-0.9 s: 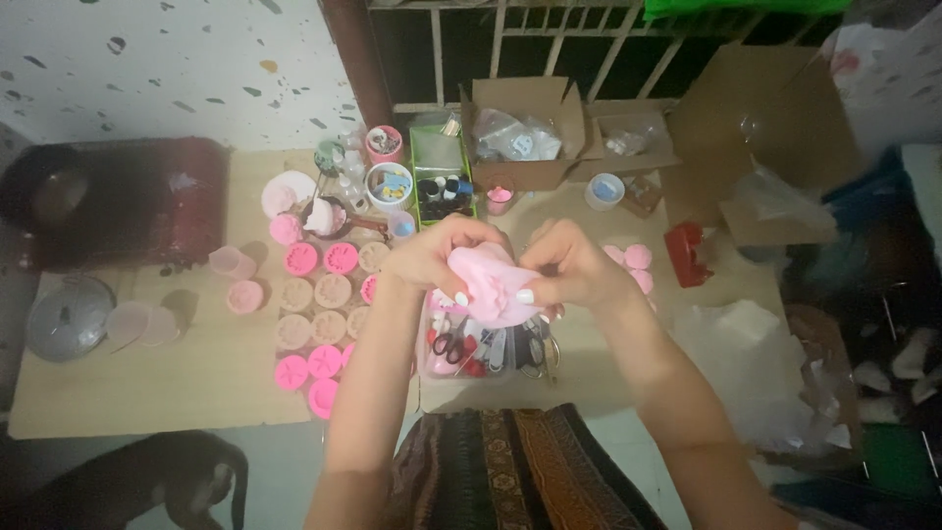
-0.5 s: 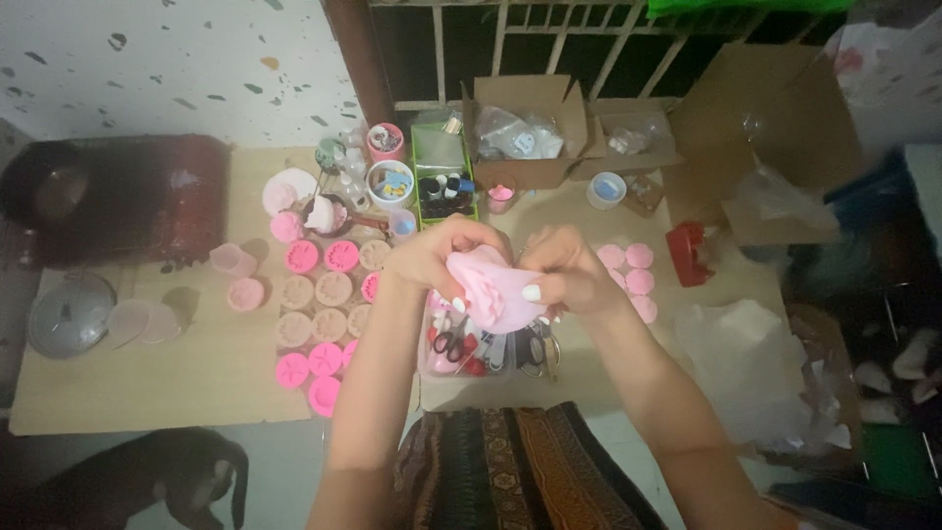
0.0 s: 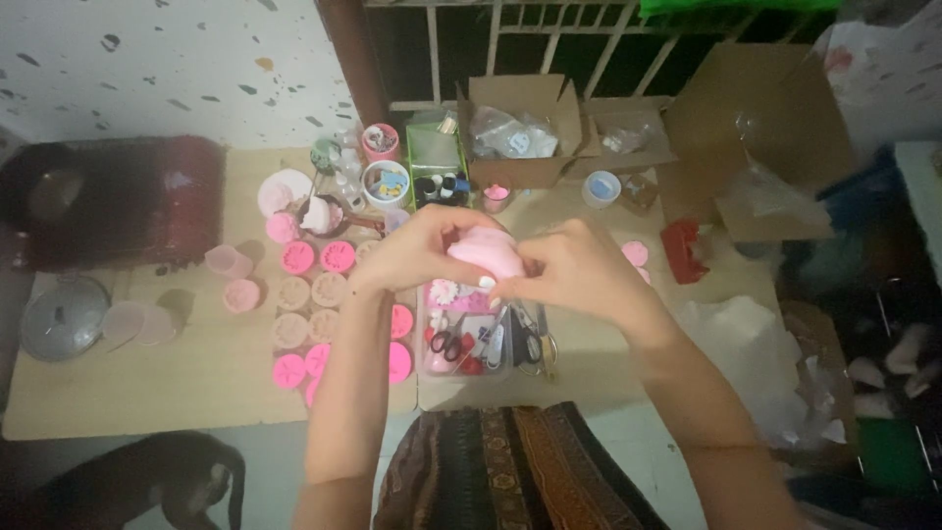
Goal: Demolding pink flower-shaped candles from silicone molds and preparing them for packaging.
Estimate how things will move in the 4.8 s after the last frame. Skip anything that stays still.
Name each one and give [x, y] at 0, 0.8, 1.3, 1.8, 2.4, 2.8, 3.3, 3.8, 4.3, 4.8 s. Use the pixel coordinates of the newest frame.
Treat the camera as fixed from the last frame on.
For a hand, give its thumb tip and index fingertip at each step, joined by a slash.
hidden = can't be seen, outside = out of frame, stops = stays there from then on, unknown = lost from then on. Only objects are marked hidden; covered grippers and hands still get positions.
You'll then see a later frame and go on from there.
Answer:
translucent pale pink silicone mold: [487, 255] [487, 301] [487, 299] [479, 267] [492, 261] [496, 258] [500, 244] [499, 235] [496, 243] [487, 252]
pink flower-shaped candle: [486, 256] [481, 308] [479, 306] [477, 271] [488, 275] [495, 273] [501, 261] [504, 256] [505, 262] [512, 267]
left hand: [484, 287]/[508, 243] [464, 329]/[501, 292] [459, 323]/[495, 287] [440, 270]/[461, 238] [456, 232]/[472, 239] [467, 239]/[472, 249] [474, 238]/[476, 238] [470, 232]/[470, 235] [472, 226]/[472, 229] [465, 216]/[467, 236]
right hand: [499, 292]/[530, 274] [522, 322]/[545, 316] [522, 304]/[520, 312] [518, 288]/[522, 287] [537, 259]/[529, 250] [540, 242]/[533, 230] [526, 238]/[513, 217] [487, 285]/[525, 223] [487, 292]/[525, 232] [497, 301]/[520, 239]

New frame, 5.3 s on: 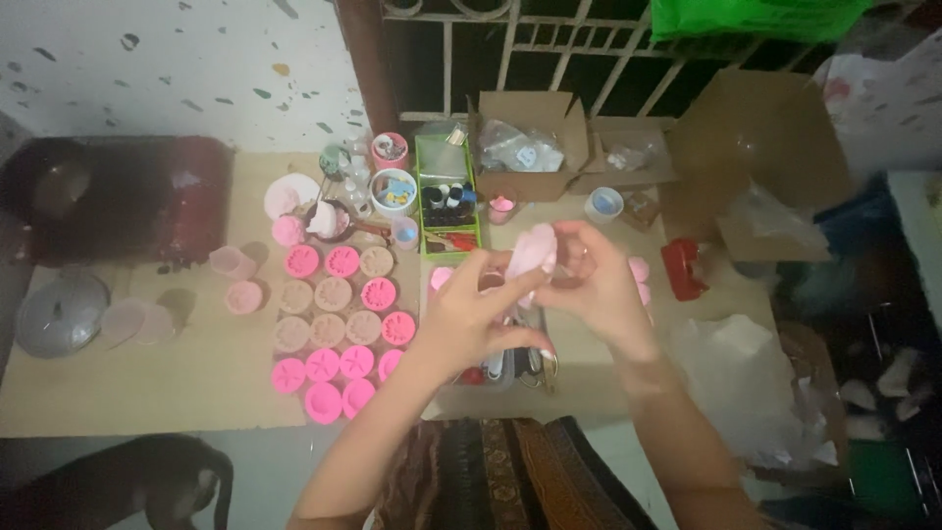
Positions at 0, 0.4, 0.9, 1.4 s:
translucent pale pink silicone mold: [525, 256] [519, 257] [510, 263] [502, 265]
left hand: [540, 331]/[538, 266] [515, 289]/[520, 256] [510, 277]/[519, 246] [498, 277]/[505, 249]

